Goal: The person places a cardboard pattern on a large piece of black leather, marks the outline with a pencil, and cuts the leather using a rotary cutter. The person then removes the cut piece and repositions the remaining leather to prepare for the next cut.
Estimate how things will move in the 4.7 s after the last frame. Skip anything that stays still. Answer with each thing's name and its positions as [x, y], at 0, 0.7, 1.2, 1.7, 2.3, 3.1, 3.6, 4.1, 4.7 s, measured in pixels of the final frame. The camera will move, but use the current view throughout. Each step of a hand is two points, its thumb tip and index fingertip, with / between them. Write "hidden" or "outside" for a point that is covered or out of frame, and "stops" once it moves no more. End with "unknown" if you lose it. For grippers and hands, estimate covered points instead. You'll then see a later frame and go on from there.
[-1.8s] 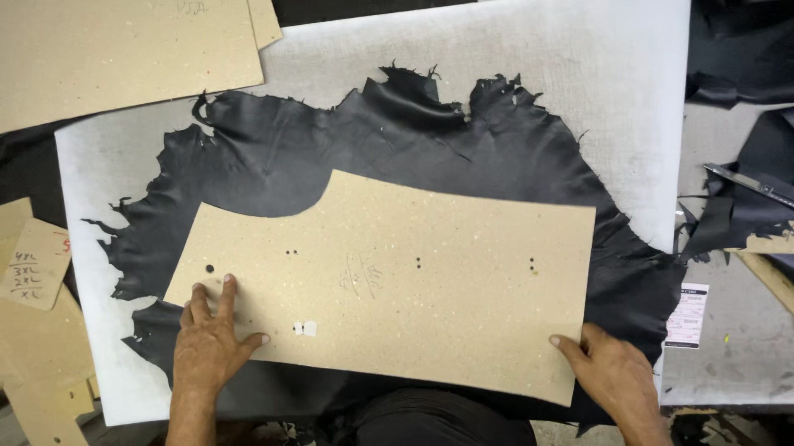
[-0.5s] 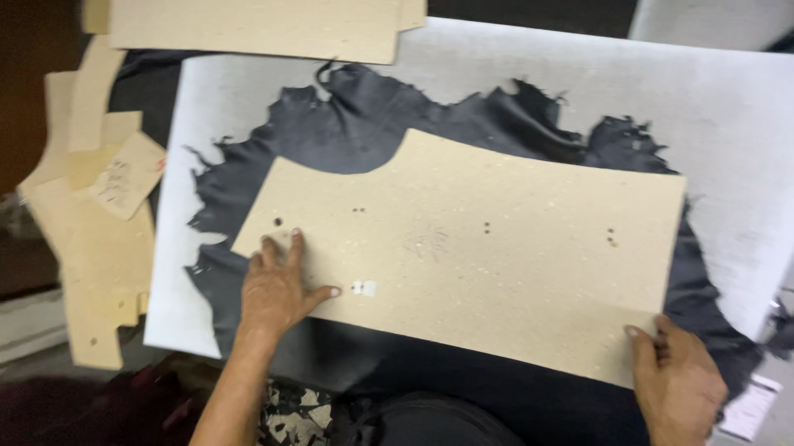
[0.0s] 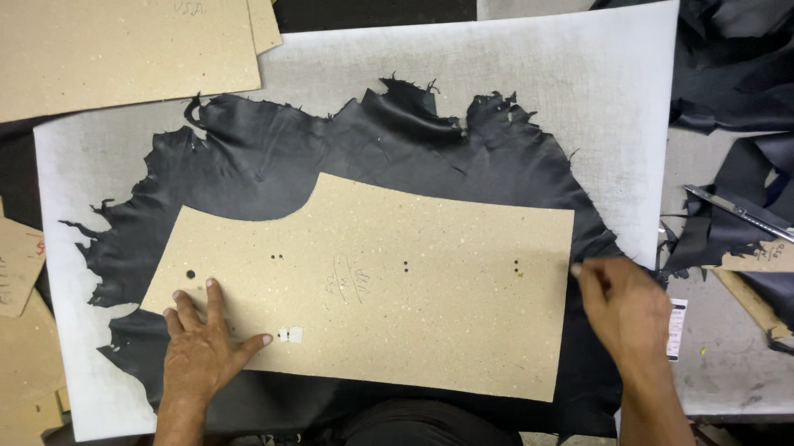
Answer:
large tan cardboard garment pattern with white sticker: [372, 286] [375, 284] [375, 284] [375, 284] [376, 293] [375, 289] [378, 284] [371, 264] [371, 264]
right hand: [576, 270]/[593, 267] [556, 140]/[579, 147] [392, 216]/[389, 169] [415, 188]/[420, 155] [540, 381]/[563, 359] [541, 350]/[570, 330] [546, 340]/[577, 321] [545, 303]/[571, 281] [543, 300]/[567, 271]

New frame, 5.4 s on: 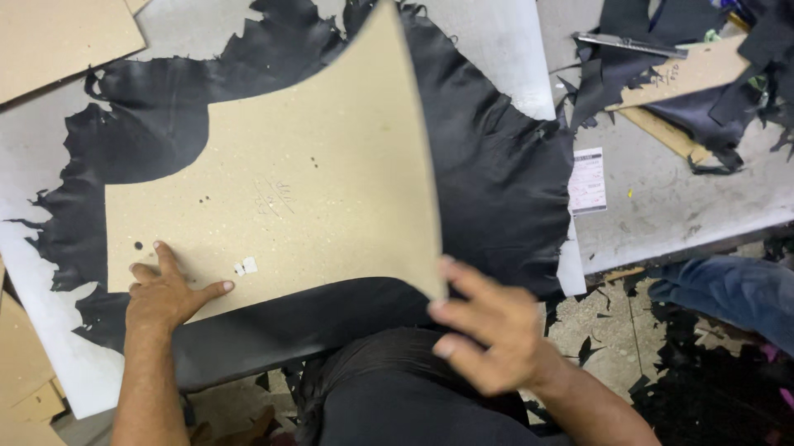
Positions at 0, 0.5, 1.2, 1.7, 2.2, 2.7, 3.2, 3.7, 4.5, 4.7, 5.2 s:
large tan cardboard garment pattern with white sticker: [298, 192] [288, 202] [301, 190] [300, 190] [303, 192] [303, 192] [344, 163] [396, 140] [406, 166] [411, 165] [386, 184]
left hand: [234, 289]/[159, 244] [238, 288]/[160, 241] [238, 290]/[165, 251] [239, 284]/[170, 246] [255, 278]/[196, 254] [244, 320]/[220, 306] [213, 337]/[214, 326] [289, 317]/[289, 301] [217, 325]/[208, 312] [227, 326]/[214, 311] [226, 322]/[214, 309]
right hand: [448, 339]/[449, 307] [353, 379]/[341, 345] [498, 232]/[499, 226] [386, 168]/[413, 114] [403, 165]/[438, 110] [435, 163]/[463, 78] [447, 160]/[475, 71] [466, 153]/[489, 68] [451, 154]/[482, 78] [445, 161]/[474, 75] [430, 173]/[456, 87]

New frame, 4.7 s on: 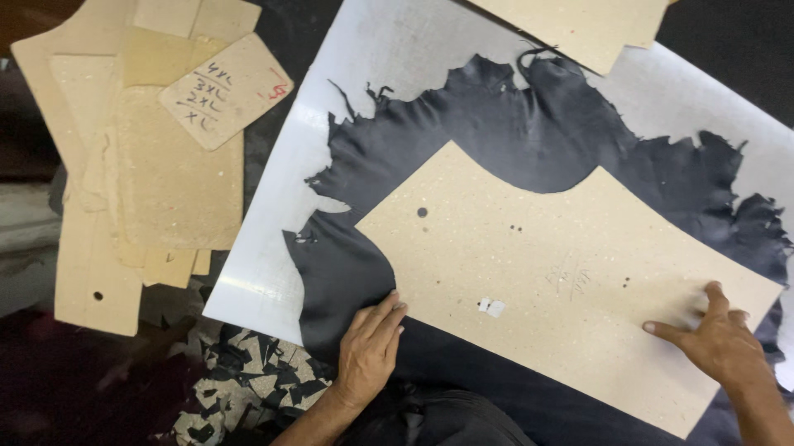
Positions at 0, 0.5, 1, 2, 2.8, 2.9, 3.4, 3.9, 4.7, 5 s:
large tan cardboard garment pattern with white sticker: [589, 287] [568, 289] [542, 294] [562, 283] [599, 296] stops
left hand: [400, 326]/[401, 305] [393, 316]/[394, 297] [362, 317]/[351, 297] [374, 288]/[355, 265] [565, 196]/[580, 163] [566, 188]/[579, 154] [575, 164]/[584, 138] [581, 285]/[576, 206] [555, 288]/[566, 215] [561, 280]/[565, 206]
right hand: [643, 325]/[717, 288] [634, 329]/[703, 287] [625, 334]/[690, 287] [617, 326]/[667, 293] [617, 333]/[668, 298] [617, 334]/[667, 300] [617, 336]/[671, 301] [616, 330]/[670, 298] [590, 345]/[643, 328] [608, 329]/[664, 303]

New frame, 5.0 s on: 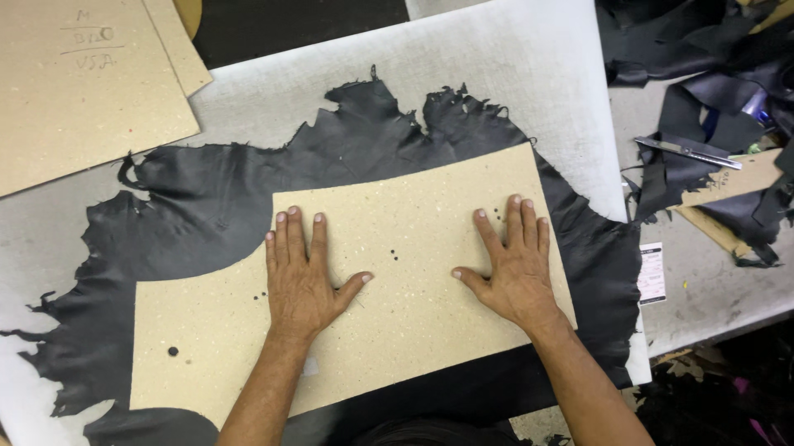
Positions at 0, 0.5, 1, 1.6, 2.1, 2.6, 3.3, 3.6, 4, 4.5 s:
large tan cardboard garment pattern with white sticker: [370, 285] [370, 285] [370, 285] [370, 285] [371, 269] [397, 266] [391, 272] [384, 271] stops
left hand: [371, 276]/[318, 217] [369, 271]/[315, 214] [365, 260]/[325, 214] [271, 409]/[247, 395] outside/[316, 438] [344, 438]/[344, 435] outside/[337, 441] [283, 429]/[269, 407] [282, 410]/[268, 394] [283, 409]/[265, 392]
right hand: [455, 274]/[481, 214] [447, 270]/[480, 206] [446, 273]/[487, 195] [477, 241]/[498, 148] [488, 238]/[513, 143] [501, 230]/[519, 143] [509, 241]/[537, 151] [506, 242]/[536, 155] [497, 247]/[533, 161] [488, 251]/[517, 161]

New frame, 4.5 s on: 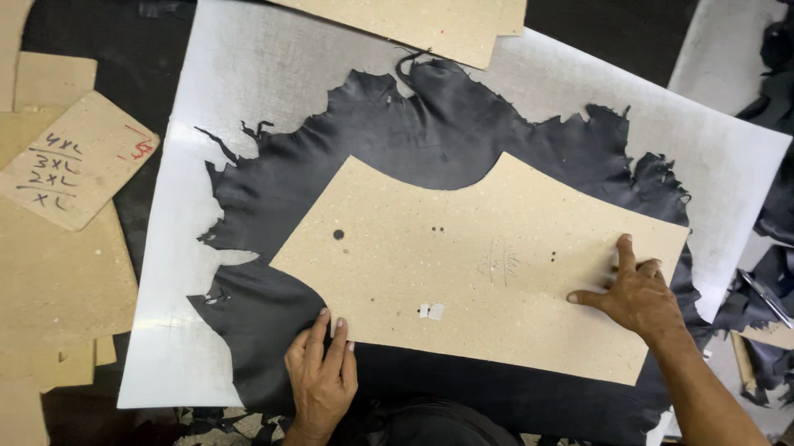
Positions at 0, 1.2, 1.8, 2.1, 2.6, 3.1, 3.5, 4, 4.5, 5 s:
slim silver cutting knife: [765, 296] [765, 296] [765, 296] [765, 296] [765, 296] [765, 296] [765, 296] [765, 296] [753, 345] [660, 440]
left hand: [350, 345]/[344, 321] [322, 292]/[300, 262] [369, 306]/[310, 253] [378, 299]/[329, 234] [361, 286]/[315, 210] [357, 291]/[305, 209] [356, 292]/[302, 210] [338, 283]/[292, 210] [333, 316]/[309, 300] [403, 375]/[405, 356]
right hand: [571, 298]/[630, 240] [578, 291]/[637, 233] [568, 292]/[625, 231] [557, 288]/[617, 224] [581, 297]/[630, 262] [587, 320]/[618, 297] [584, 321]/[610, 300] [744, 303]/[759, 292] [746, 358]/[753, 349] [661, 430]/[643, 433]

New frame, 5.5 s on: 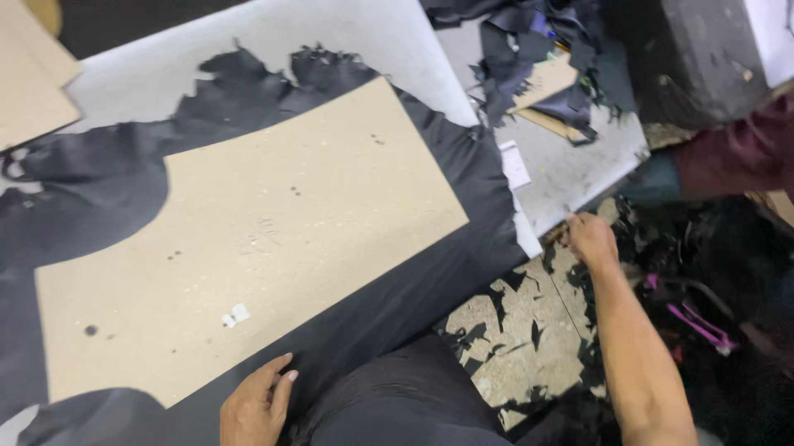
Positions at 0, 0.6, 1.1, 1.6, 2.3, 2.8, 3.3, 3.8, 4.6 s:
slim silver cutting knife: [573, 222] [367, 197] [217, 143] [193, 156] [421, 90] [393, 94] [479, 248] [485, 242] [206, 379]
left hand: [291, 374]/[284, 357] [273, 285]/[264, 267] [297, 194]/[203, 166] [298, 202]/[196, 169] [300, 198]/[257, 146] [434, 209]/[387, 140] [433, 209]/[386, 141] [382, 230]/[355, 178] [187, 341]/[189, 272]
right hand: [567, 212]/[564, 229] [372, 208]/[368, 193] [233, 139]/[215, 136] [214, 159]/[189, 147] [426, 95]/[425, 85] [396, 105]/[397, 100] [479, 256]/[483, 250] [491, 248]/[486, 239] [222, 379]/[203, 376]

